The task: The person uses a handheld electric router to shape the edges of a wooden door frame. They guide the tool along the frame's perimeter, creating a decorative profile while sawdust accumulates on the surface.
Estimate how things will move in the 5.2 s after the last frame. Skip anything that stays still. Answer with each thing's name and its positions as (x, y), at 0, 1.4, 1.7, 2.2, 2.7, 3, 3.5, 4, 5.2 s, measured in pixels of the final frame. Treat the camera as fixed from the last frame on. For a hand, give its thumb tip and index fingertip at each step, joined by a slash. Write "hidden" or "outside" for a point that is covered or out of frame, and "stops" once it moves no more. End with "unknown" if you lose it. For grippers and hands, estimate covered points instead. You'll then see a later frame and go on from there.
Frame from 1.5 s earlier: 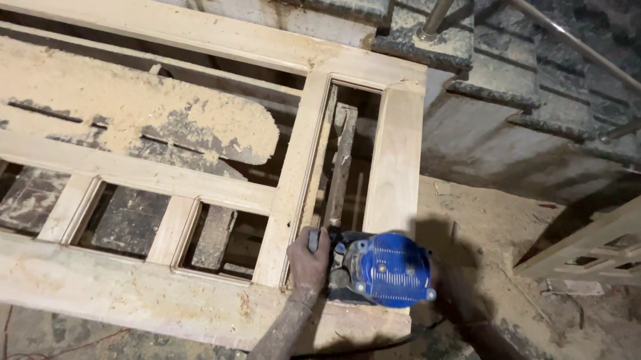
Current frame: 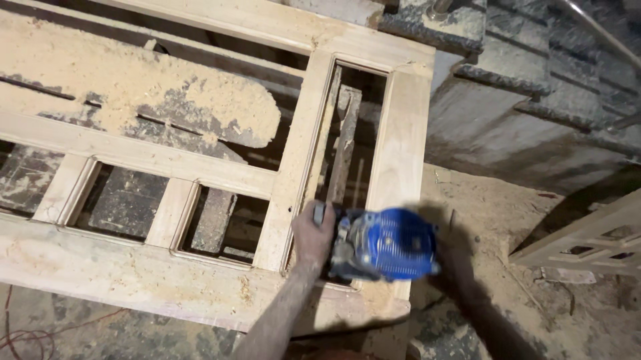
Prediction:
blue electric router: (385, 245) (385, 284) (362, 239) (296, 119) (289, 97) (291, 94) (305, 100) (309, 101) (310, 112)
left hand: (330, 204)/(327, 212) (326, 237)/(323, 243) (303, 196)/(299, 202) (231, 92)/(232, 105) (231, 79)/(231, 87) (235, 77)/(234, 87) (244, 77)/(244, 85) (252, 76)/(248, 84) (253, 86)/(248, 92)
right hand: (415, 262)/(418, 243) (413, 309)/(420, 283) (395, 260)/(401, 234) (331, 132)/(332, 124) (315, 118)/(316, 100) (312, 116)/(312, 98) (338, 125)/(346, 114) (332, 123)/(344, 110) (345, 143)/(356, 136)

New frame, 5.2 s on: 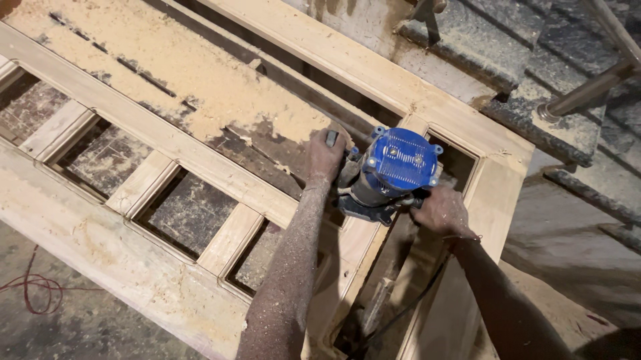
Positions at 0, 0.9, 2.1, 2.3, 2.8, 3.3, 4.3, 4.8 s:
blue electric router: (389, 172) (378, 186) (384, 193) (385, 195) (389, 199) (380, 199) (393, 206) (403, 223)
left hand: (343, 134)/(335, 136) (331, 146)/(325, 150) (327, 161)/(320, 157) (327, 163)/(322, 159) (326, 167)/(322, 161) (321, 166)/(317, 166) (339, 168)/(335, 163) (367, 169)/(365, 169)
right hand: (413, 212)/(426, 208) (401, 216)/(402, 207) (409, 232)/(422, 221) (408, 235)/(426, 221) (409, 239)/(427, 220) (405, 241)/(420, 234) (413, 254)/(426, 229) (406, 280)/(429, 269)

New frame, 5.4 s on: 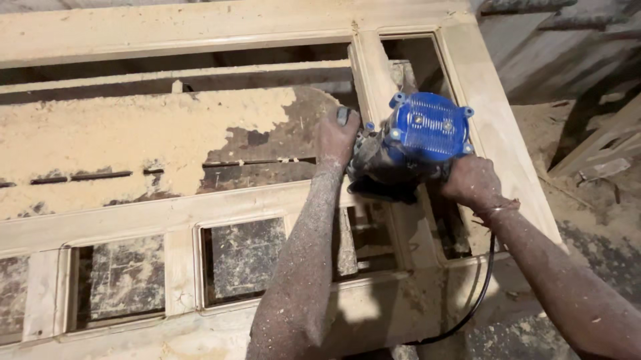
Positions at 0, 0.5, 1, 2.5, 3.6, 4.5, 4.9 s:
blue electric router: (412, 143) (412, 147) (406, 152) (377, 155) (350, 157) (332, 160) (323, 161)
left hand: (355, 112)/(348, 118) (353, 116)/(346, 120) (346, 122)/(338, 118) (317, 127)/(309, 125) (288, 130)/(285, 131) (269, 135)/(266, 139) (259, 135)/(256, 135)
right hand: (441, 180)/(452, 174) (433, 176)/(447, 172) (434, 184)/(440, 180) (406, 178)/(406, 171) (381, 178)/(382, 170) (365, 179)/(365, 173) (357, 179)/(358, 172)

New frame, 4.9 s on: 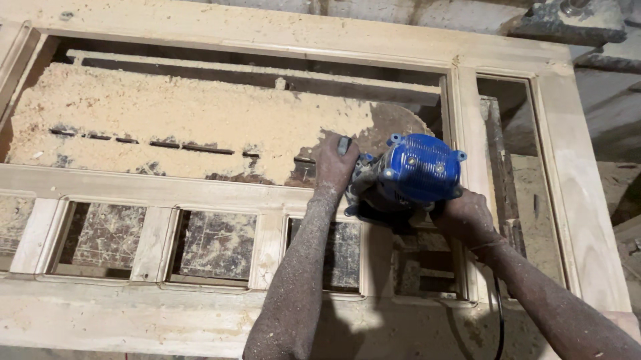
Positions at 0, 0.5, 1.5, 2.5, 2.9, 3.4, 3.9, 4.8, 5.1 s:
blue electric router: (407, 179) (396, 177) (372, 174) (347, 168) (336, 167) (323, 167) (311, 163) (284, 160) (276, 159)
left hand: (355, 143)/(349, 143) (345, 141)/(340, 140) (318, 139)/(315, 144) (290, 138)/(288, 146) (280, 137)/(279, 144) (266, 135)/(265, 142) (253, 134)/(252, 140) (223, 135)/(224, 143) (213, 135)/(216, 145)
right hand: (434, 202)/(436, 196) (425, 199)/(428, 192) (403, 196)/(407, 188) (376, 191)/(379, 188) (364, 190)/(370, 187) (354, 189)/(360, 186) (340, 186)/(347, 184) (323, 188)/(331, 185) (311, 187)/(323, 184)

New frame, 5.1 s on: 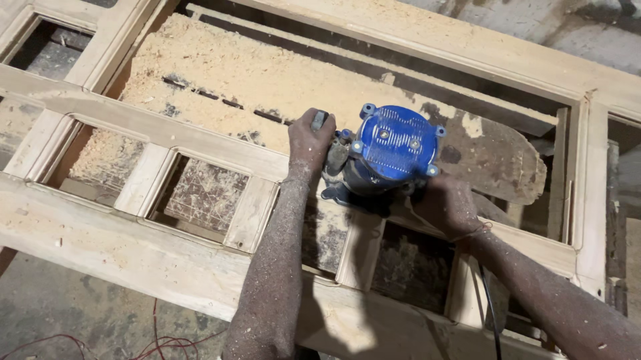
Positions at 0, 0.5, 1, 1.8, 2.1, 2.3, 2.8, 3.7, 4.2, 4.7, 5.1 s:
blue electric router: (385, 155) (370, 150) (358, 145) (335, 134) (326, 132) (324, 129) (338, 131) (347, 154) (335, 153) (342, 161) (333, 159)
left hand: (333, 118)/(328, 128) (319, 112)/(314, 121) (303, 110)/(302, 120) (280, 99)/(277, 110) (270, 98)/(270, 109) (267, 98)/(267, 107) (275, 97)/(274, 105) (285, 119)/(281, 117) (287, 114)/(281, 120) (288, 115)/(284, 119) (275, 105)/(272, 112)
right hand: (409, 192)/(422, 192) (392, 190)/(407, 191) (383, 190)/(382, 184) (365, 172)/(378, 174) (352, 172)/(371, 160) (348, 180)/(374, 166) (359, 176)/(382, 170) (354, 185)/(351, 161) (322, 171)/(329, 145) (350, 187)/(360, 178) (345, 188)/(355, 179)

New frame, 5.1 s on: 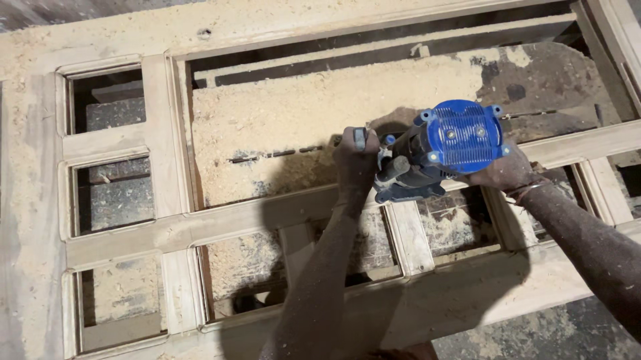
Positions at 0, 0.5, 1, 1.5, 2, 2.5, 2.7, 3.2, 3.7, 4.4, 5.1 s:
blue electric router: (441, 149) (426, 151) (412, 154) (399, 155) (382, 157) (368, 159) (363, 159) (347, 162) (337, 163) (318, 166) (294, 171)
left hand: (370, 130)/(365, 137) (358, 133)/(352, 136) (346, 135)/(337, 141) (331, 138)/(323, 144) (313, 141)/(309, 147) (299, 144)/(293, 150) (292, 146)/(288, 152) (276, 148)/(272, 156) (263, 150)/(259, 159) (247, 153)/(244, 160) (223, 163)/(223, 164)
right hand: (452, 168)/(453, 156) (442, 171)/(448, 154) (428, 174)/(438, 157) (420, 178)/(430, 162) (404, 181)/(413, 161) (393, 181)/(401, 169) (389, 179)/(397, 170) (375, 183)/(387, 172) (366, 185)/(380, 173) (352, 183)/(370, 178) (330, 189)/(348, 177)

